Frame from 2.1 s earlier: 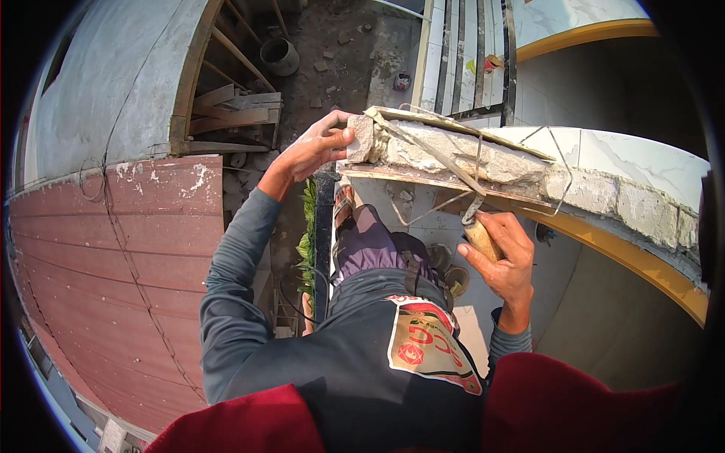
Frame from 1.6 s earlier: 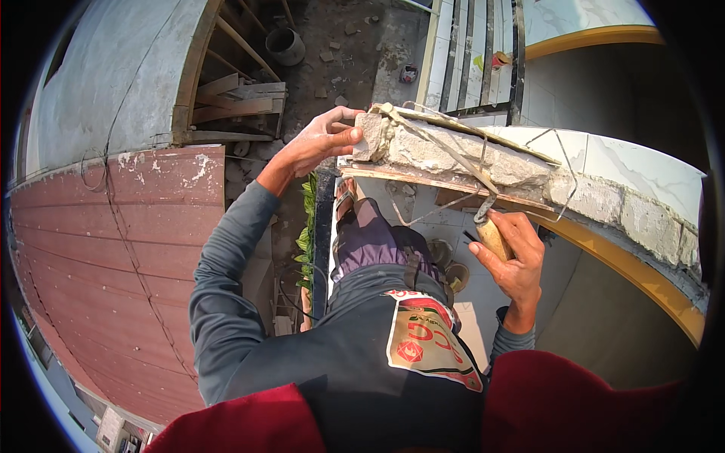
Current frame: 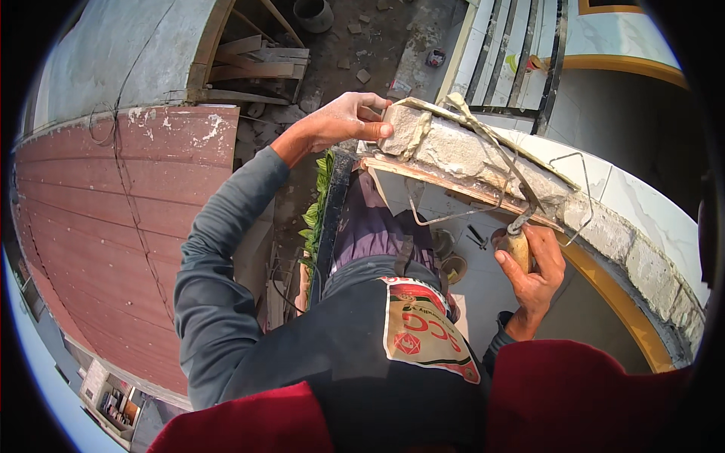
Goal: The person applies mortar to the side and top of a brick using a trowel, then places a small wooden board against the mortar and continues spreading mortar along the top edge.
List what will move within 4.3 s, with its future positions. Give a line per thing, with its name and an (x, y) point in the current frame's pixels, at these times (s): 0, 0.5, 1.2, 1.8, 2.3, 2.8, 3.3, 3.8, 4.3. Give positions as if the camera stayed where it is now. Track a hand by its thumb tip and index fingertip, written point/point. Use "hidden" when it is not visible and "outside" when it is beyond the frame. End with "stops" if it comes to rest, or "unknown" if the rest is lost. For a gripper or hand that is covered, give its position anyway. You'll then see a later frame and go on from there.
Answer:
wooden-handled trowel: (515, 176) (521, 184) (538, 179) (511, 183) (481, 180) (470, 191) (460, 196) (455, 200) (457, 207)
left hand: (394, 132)/(391, 108) (396, 138)/(391, 112) (404, 145)/(396, 114) (393, 130)/(387, 103) (399, 117)/(399, 98) (395, 128)/(397, 100) (392, 134)/(391, 108) (389, 147)/(389, 115) (389, 154)/(388, 120)
right hand: (496, 253)/(521, 223) (495, 258)/(521, 230) (506, 257)/(533, 230) (496, 259)/(517, 231) (495, 263)/(506, 229) (489, 273)/(491, 240) (484, 274)/(485, 245) (483, 279)/(482, 254) (491, 288)/(488, 259)

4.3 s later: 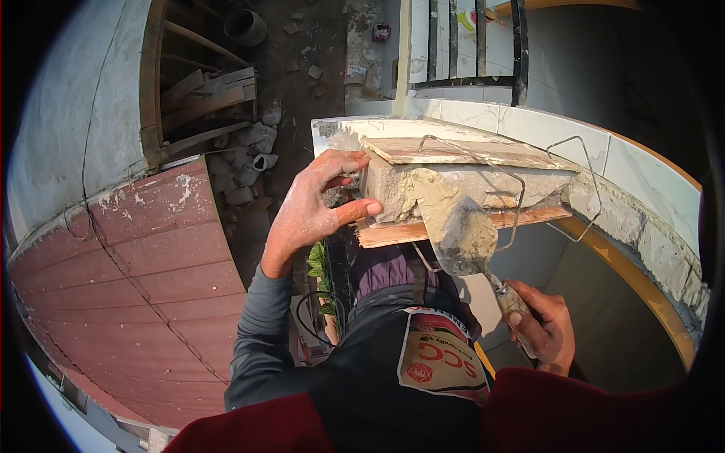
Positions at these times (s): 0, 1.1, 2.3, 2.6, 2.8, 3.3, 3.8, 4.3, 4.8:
wooden-handled trowel: (464, 240) (479, 229) (557, 216) (554, 223) (535, 225) (494, 206) (504, 199) (501, 194) (499, 195)
small brick piece: (385, 190) (381, 171) (390, 185) stops
bent metal rod clamp: (520, 206) (520, 206) (507, 213) (415, 223) (339, 209) (343, 199) (331, 185) (324, 181) (311, 167)
left hand: (381, 209)/(367, 162) (374, 185)/(364, 143) (448, 225)/(456, 211) (388, 227)/(373, 223) (347, 216)/(321, 215) (368, 169)/(331, 119) (371, 118)/(366, 99) (361, 115)/(391, 89) (340, 114)/(378, 93)
right hand: (512, 317)/(506, 286) (512, 308)/(511, 276) (519, 291)/(533, 253) (520, 293)/(535, 260) (507, 287)/(531, 265) (496, 262)/(511, 244) (500, 256)/(516, 237) stops

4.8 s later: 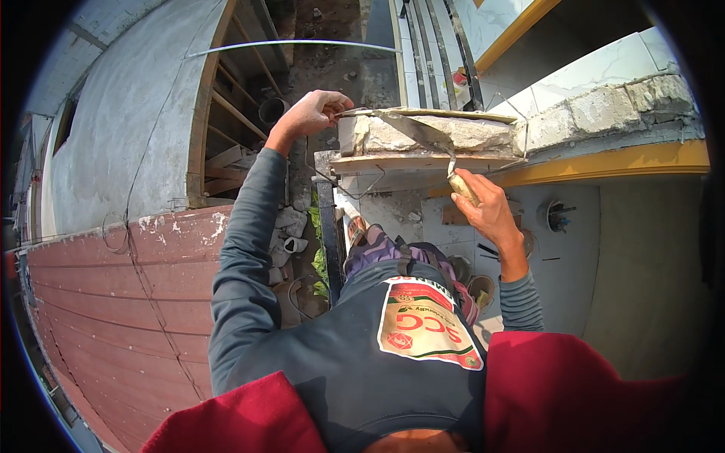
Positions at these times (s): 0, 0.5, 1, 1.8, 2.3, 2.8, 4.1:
wooden-handled trowel: (432, 138) (441, 144) (450, 142) (457, 138) (448, 138) (453, 146) (526, 268)
bent metal rod clamp: (307, 145) (306, 144) (303, 146) (319, 157) (318, 160) (313, 136) (322, 142)
left hand: (326, 119)/(349, 106) (326, 121)/(352, 110) (334, 115)/(346, 112) (359, 151)/(371, 144) (347, 154)/(363, 141) (355, 90)/(363, 102) (461, 249)/(452, 231)
right hand: (457, 196)/(459, 169) (471, 193)/(468, 168) (474, 195)/(474, 171) (475, 197)/(480, 171) (467, 196)/(471, 171) (474, 198)/(477, 172) (515, 302)/(513, 292)

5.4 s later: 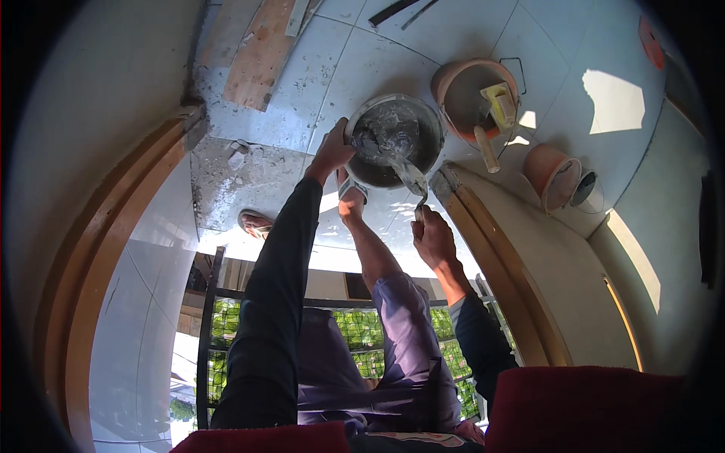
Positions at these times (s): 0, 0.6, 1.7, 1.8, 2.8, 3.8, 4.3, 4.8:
wooden-handled trowel: (412, 179) (353, 222) outside outside outside hidden hidden hidden
dark mortar bucket: (393, 140) (300, 251) outside outside outside outside outside outside
left hand: (352, 147)/(349, 131) (282, 302)/(257, 269) outside outside outside outside outside outside
right hand: (413, 223)/(420, 215) (373, 266)/(375, 250) outside outside outside unknown

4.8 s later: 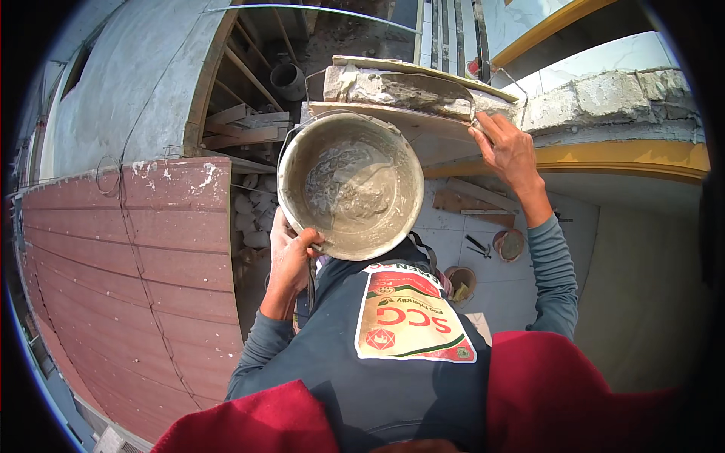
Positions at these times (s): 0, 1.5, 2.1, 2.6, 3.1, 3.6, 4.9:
wooden-handled trowel: (447, 93) (315, 175) (323, 181) (318, 181) (367, 108) (424, 81) (426, 92)
dark mortar bucket: (350, 186) (293, 180) stops
left hand: (317, 233)/(305, 200) (255, 199)/(250, 195) (251, 194)/(247, 197) (257, 196)/(247, 195) (245, 195)/(242, 195) (247, 198)/(243, 198) (246, 203)/(243, 199)
right hand: (474, 130)/(479, 116) (351, 183)/(353, 176) (350, 183)/(365, 188) (346, 179)/(366, 189) (419, 107)/(429, 128) (457, 97)/(461, 86) (456, 118)/(458, 100)

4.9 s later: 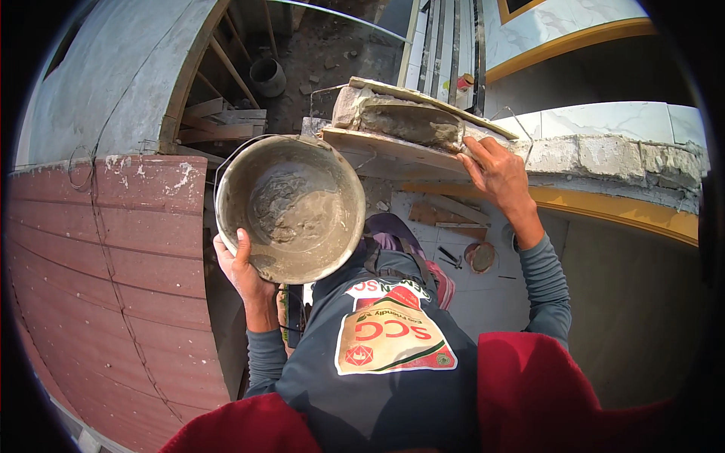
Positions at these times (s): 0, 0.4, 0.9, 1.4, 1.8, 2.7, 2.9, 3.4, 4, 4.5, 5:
wooden-handled trowel: (436, 127) (435, 128) (447, 137) (479, 142) (480, 134) (488, 147) (481, 147) (455, 133) (436, 129) (317, 161) (329, 215)
left hand: (240, 228)/(235, 221) (240, 227)/(234, 221) (235, 230)/(231, 222) (234, 229)/(228, 221) (231, 232)/(226, 222) (234, 231)/(228, 224) (235, 230)/(228, 222) (234, 228)/(229, 221) (237, 225)/(232, 216) (244, 218)/(237, 216) (252, 213)/(246, 211)
right hand: (463, 158)/(467, 141) (458, 166)/(463, 149) (471, 175)/(476, 159) (501, 183)/(506, 168) (497, 174)/(503, 159) (513, 180)/(515, 163) (512, 180)/(514, 162) (479, 170)/(483, 154) (463, 165)/(466, 148) (371, 182)/(365, 165) (357, 210)/(370, 204)

